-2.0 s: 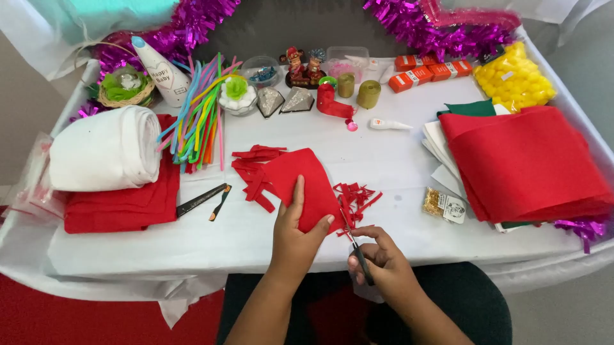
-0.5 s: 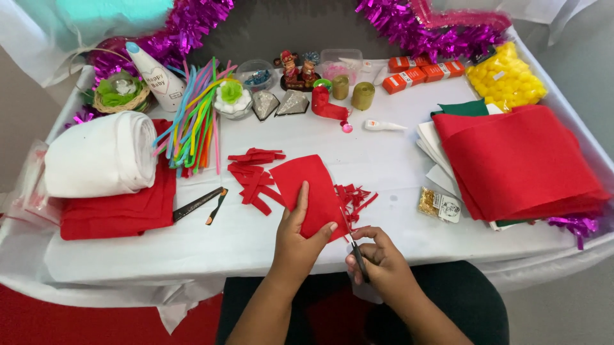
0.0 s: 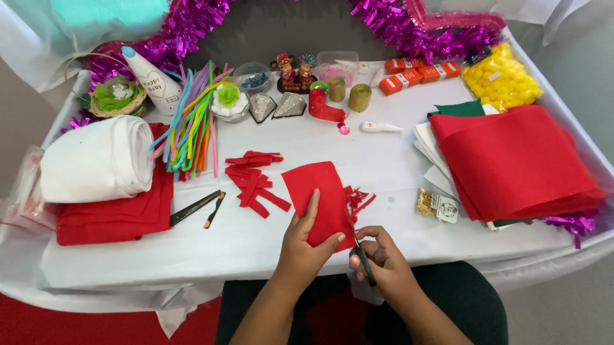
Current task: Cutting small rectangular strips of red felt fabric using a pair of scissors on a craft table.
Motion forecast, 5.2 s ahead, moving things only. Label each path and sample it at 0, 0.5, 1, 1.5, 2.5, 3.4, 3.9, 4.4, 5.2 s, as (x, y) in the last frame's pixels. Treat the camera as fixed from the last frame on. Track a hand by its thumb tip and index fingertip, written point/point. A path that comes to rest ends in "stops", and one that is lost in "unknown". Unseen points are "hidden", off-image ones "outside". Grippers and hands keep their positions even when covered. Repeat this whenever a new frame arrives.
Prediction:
black-handled scissors: (360, 250) (358, 248) (366, 247) (365, 244) (371, 235) (361, 235) (362, 234) (362, 231) (379, 228)
red felt rectangle: (320, 203) (320, 206) (331, 211) (332, 210) (343, 220) (336, 236) (337, 237) (336, 240) (327, 246)
left hand: (341, 235)/(316, 190) (342, 236)/(316, 190) (352, 244)/(330, 196) (354, 244)/(331, 196) (358, 258)/(344, 206) (351, 272)/(339, 221) (350, 272)/(340, 222) (345, 273)/(340, 223) (304, 239)/(310, 217)
right hand: (350, 258)/(353, 239) (347, 252)/(354, 237) (356, 248)/(360, 235) (354, 244)/(359, 232) (362, 234)/(366, 226) (352, 234)/(358, 229) (354, 233)/(358, 229) (352, 232)/(359, 226) (357, 243)/(372, 221)

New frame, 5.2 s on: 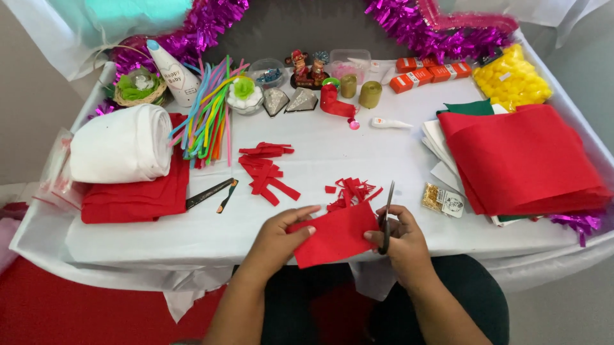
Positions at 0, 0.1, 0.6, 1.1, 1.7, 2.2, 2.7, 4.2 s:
red felt rectangle: (335, 235) (329, 229) (274, 226) stops
narrow red felt strip: (285, 189) (285, 189) (285, 189) (285, 189) (295, 190) (307, 203) (307, 225) (312, 225)
left hand: (313, 228)/(319, 207) (296, 219)/(302, 198) (242, 215)/(248, 189) (328, 245)/(321, 214) (283, 198)/(297, 187) (301, 201)/(304, 200) (300, 214)/(295, 191) (301, 229)/(307, 217)
right hand: (364, 234)/(379, 214) (360, 234)/(373, 216) (356, 234)/(371, 216) (363, 227)/(376, 213) (371, 224)/(384, 212) (379, 221)/(389, 211) stops

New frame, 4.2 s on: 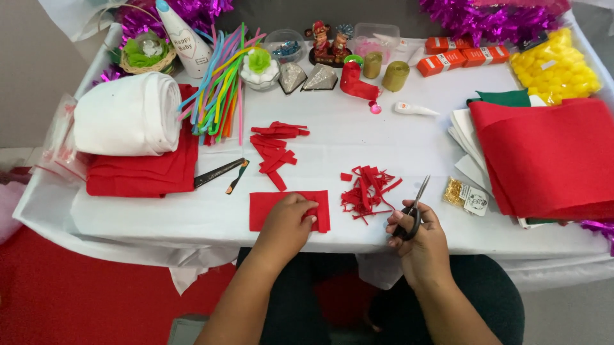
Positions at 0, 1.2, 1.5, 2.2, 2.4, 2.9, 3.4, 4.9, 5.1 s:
black-handled scissors: (413, 209) (413, 208) (414, 207) (413, 209) (413, 209) (413, 209) (412, 209) (393, 219) (407, 216)
red felt rectangle: (286, 209) (286, 209) (286, 209) (286, 209) (286, 209) (286, 209) (286, 209) (344, 238) (367, 262)
narrow red felt strip: (322, 212) (322, 210) (322, 210) (323, 210) (323, 209) (323, 210) (325, 208) (342, 206) (366, 224)
left hand: (310, 215)/(317, 203) (325, 218)/(321, 191) (320, 219)/(323, 206) (322, 223)/(322, 206) (323, 225)/(322, 201) (317, 234)/(322, 194) (226, 201)/(239, 191) (343, 215)/(343, 197) (372, 234)/(369, 225)
right hand: (395, 211)/(406, 203) (395, 211)/(405, 202) (394, 210)/(403, 202) (394, 212)/(403, 203) (393, 212)/(403, 203) (394, 211)/(403, 203) (393, 212)/(403, 203) (371, 231)/(384, 204) (385, 224)/(400, 208)

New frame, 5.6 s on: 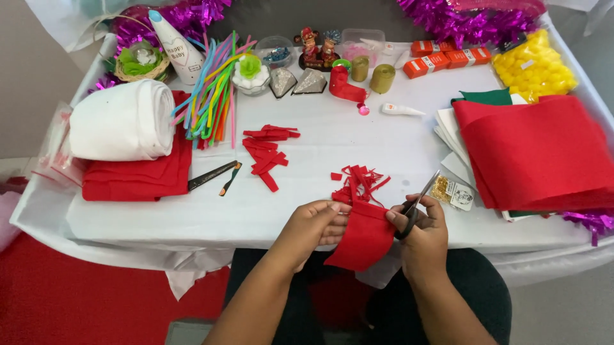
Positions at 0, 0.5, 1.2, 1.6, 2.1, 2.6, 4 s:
black-handled scissors: (413, 207) (408, 210) (382, 217) (386, 211) (361, 239) stops
red felt rectangle: (363, 240) (352, 239) (334, 219) (329, 213) (302, 200) (321, 210) (326, 229)
narrow red felt strip: (370, 210) (360, 210) (320, 179) (316, 176) (280, 160) (310, 167) (316, 187)
left hand: (337, 206)/(349, 207) (346, 207)/(349, 205) (304, 187)/(304, 182) (318, 193)/(321, 179) (307, 191)/(289, 157) (330, 205)/(314, 166) (309, 193)/(297, 161)
right hand: (384, 212)/(406, 196) (381, 216)/(404, 199) (363, 231)/(375, 209) (368, 222)/(377, 206) (348, 247)/(345, 232) (345, 249)/(348, 227) (344, 253)/(349, 225)

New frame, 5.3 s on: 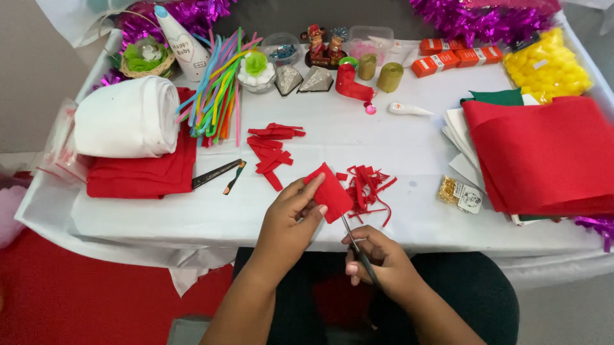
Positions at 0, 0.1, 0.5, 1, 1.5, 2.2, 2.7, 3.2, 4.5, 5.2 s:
red felt rectangle: (329, 194) (333, 194) (341, 195) (341, 194) (340, 191) (341, 192) (341, 191) (347, 197) (348, 201) (348, 205)
narrow red felt strip: (316, 173) (319, 173) (333, 173) (333, 172) (330, 170) (335, 171) (333, 171) hidden hidden hidden
left hand: (322, 208)/(322, 174) (327, 212)/(325, 175) (336, 216)/(333, 180) (338, 215)/(331, 178) (336, 214)/(328, 175) (337, 217)/(331, 176) (337, 217)/(331, 174) (345, 225)/(342, 179) (335, 216)/(341, 188) (334, 221)/(340, 188)

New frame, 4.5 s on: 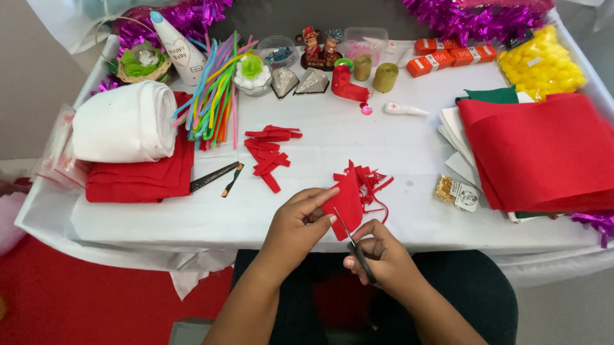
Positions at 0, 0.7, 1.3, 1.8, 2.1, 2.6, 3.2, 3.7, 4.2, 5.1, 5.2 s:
black-handled scissors: (355, 246) (354, 249) (356, 248) (356, 249) (355, 251) (355, 247) (356, 213) (381, 182) (373, 189) (363, 195) (368, 192)
red felt rectangle: (344, 203) (344, 207) (348, 208) (350, 208) (349, 208) (351, 203) (320, 182) (267, 164) (272, 155) stops
narrow red felt strip: hidden hidden hidden hidden hidden hidden (323, 210) (347, 180) (339, 189) (341, 217) (338, 207)
left hand: (332, 218)/(337, 190) (331, 223)/(337, 190) (337, 228)/(343, 195) (337, 233)/(347, 199) (339, 236)/(348, 202) (336, 230)/(342, 196) (321, 214)/(311, 174) (266, 191)/(256, 166) (345, 197)/(345, 179) (355, 223)/(345, 218) (340, 208)/(335, 193)
right hand: (345, 260)/(354, 242) (344, 263)/(355, 244) (345, 261)/(355, 242) (344, 260)/(356, 244) (344, 261)/(356, 245) (344, 260)/(354, 241) (333, 226)/(354, 195) (361, 196)/(381, 173) (354, 203)/(369, 180) (355, 210)/(353, 190) (354, 206)/(360, 182)

